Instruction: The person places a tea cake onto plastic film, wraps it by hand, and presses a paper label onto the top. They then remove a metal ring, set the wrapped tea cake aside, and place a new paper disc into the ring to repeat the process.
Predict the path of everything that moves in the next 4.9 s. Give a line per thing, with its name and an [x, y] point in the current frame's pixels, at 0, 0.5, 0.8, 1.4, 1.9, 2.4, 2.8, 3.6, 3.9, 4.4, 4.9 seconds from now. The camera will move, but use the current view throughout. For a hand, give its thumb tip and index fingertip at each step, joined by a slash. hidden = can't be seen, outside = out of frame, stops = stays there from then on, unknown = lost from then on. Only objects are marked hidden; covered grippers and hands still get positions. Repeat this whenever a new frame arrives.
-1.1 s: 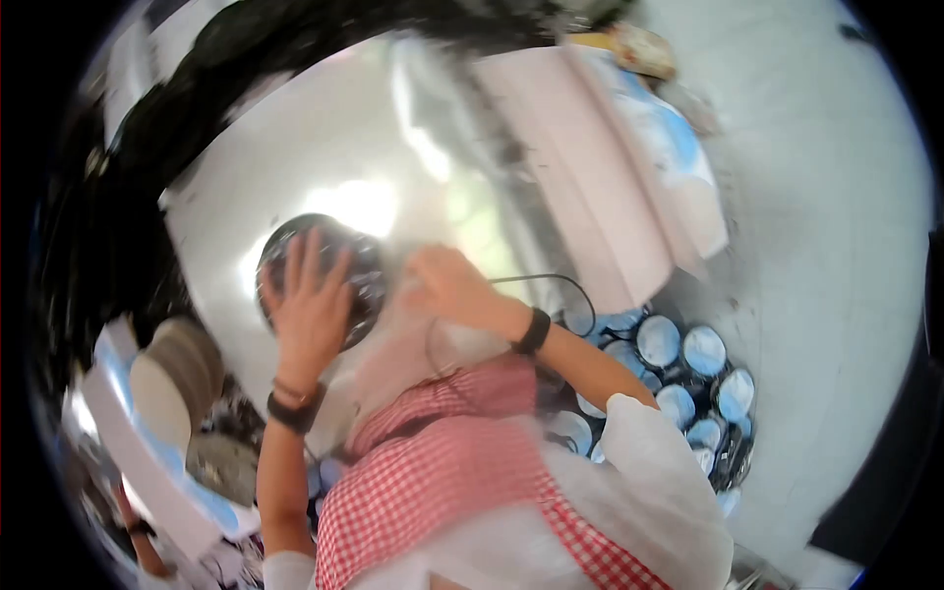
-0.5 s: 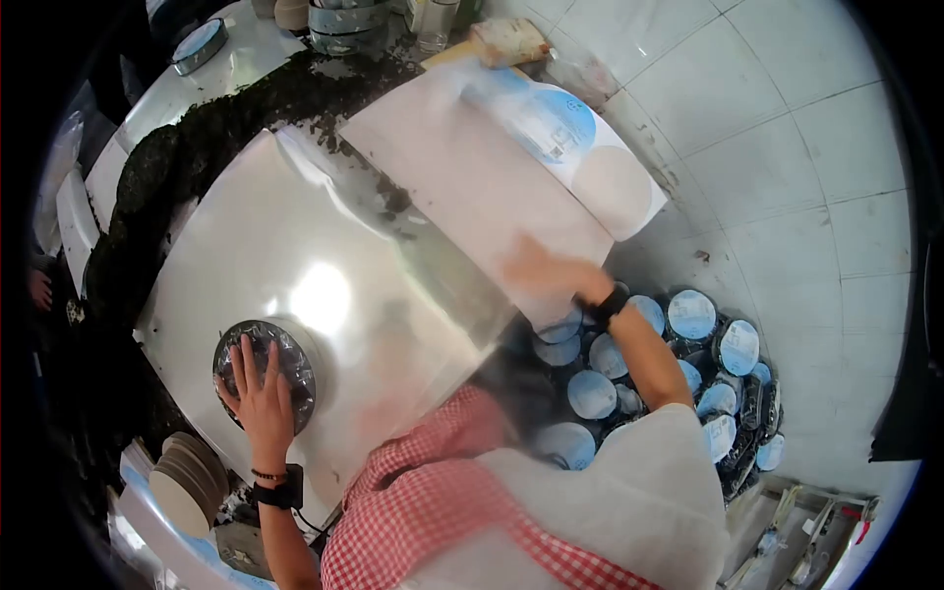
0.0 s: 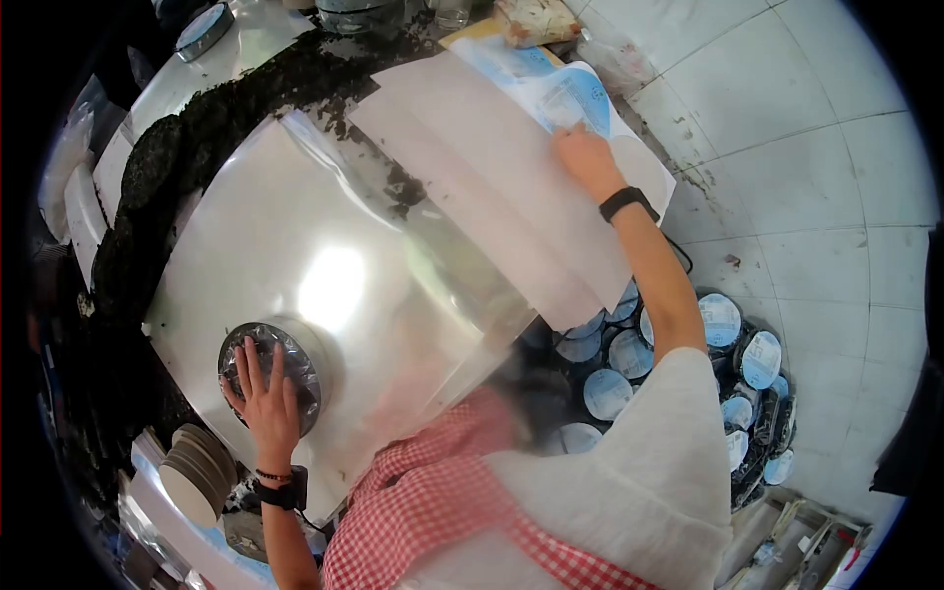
film-wrapped dark tea cake: [270, 379] [270, 379] [270, 379] [270, 379] [270, 379] [270, 379] [270, 379] [270, 379] [270, 379] [261, 396] outside
round blue paper label: [572, 102] [572, 102] [581, 101] [574, 102] [710, 40] [246, 397] [241, 402] [260, 390] [258, 386] [258, 387] outside
metal ring mold: [276, 376] [276, 376] [276, 376] [276, 376] [276, 376] [276, 376] [276, 376] [276, 376] [276, 376] [262, 436] [322, 326]
right hand: [562, 147]/[568, 138] [569, 142]/[566, 131] [559, 136]/[554, 129] [555, 137]/[567, 131] [752, 64]/[755, 73] [314, 392]/[279, 404] [296, 422]/[263, 401] [254, 404]/[230, 369] [296, 457]/[270, 441] [277, 384]/[271, 375] [357, 364]/[351, 339]

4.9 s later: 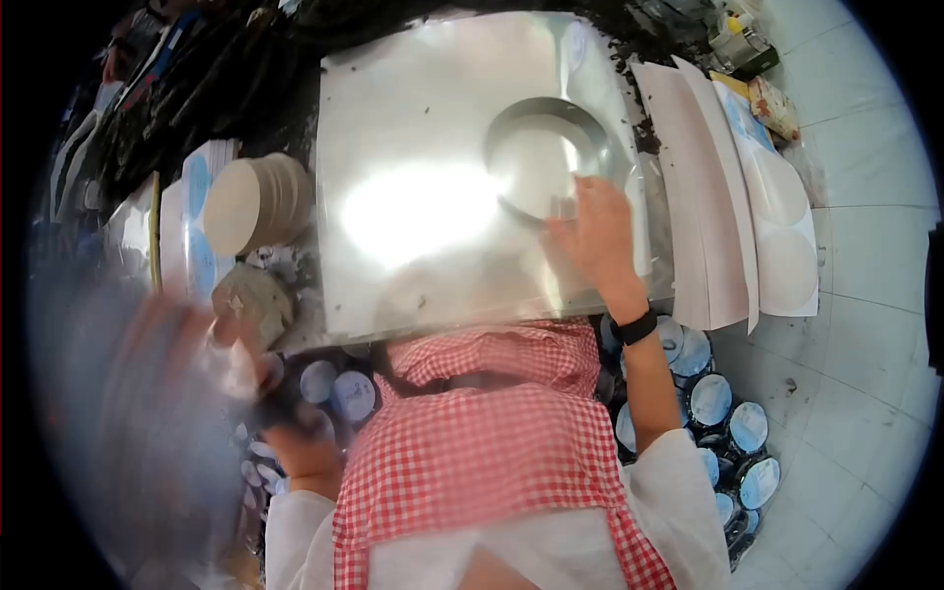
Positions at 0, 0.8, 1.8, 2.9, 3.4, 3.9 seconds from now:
metal ring mold: [549, 162] [446, 277] [460, 150] [460, 150] hidden hidden
round cardboard disc: [232, 208] [232, 208] [234, 208] [459, 157] hidden hidden
bare dark tea cake: hidden hidden outside outside [454, 163] [456, 169]
left hand: [299, 272]/[283, 225] [369, 148]/[342, 165] [245, 252]/[240, 207] [495, 192]/[506, 156] [391, 137]/[387, 102] [496, 194]/[502, 153]
right hand: [563, 207]/[579, 184] [520, 307]/[513, 306] [528, 43]/[534, 35] outside [493, 227]/[469, 198] [460, 109]/[459, 95]

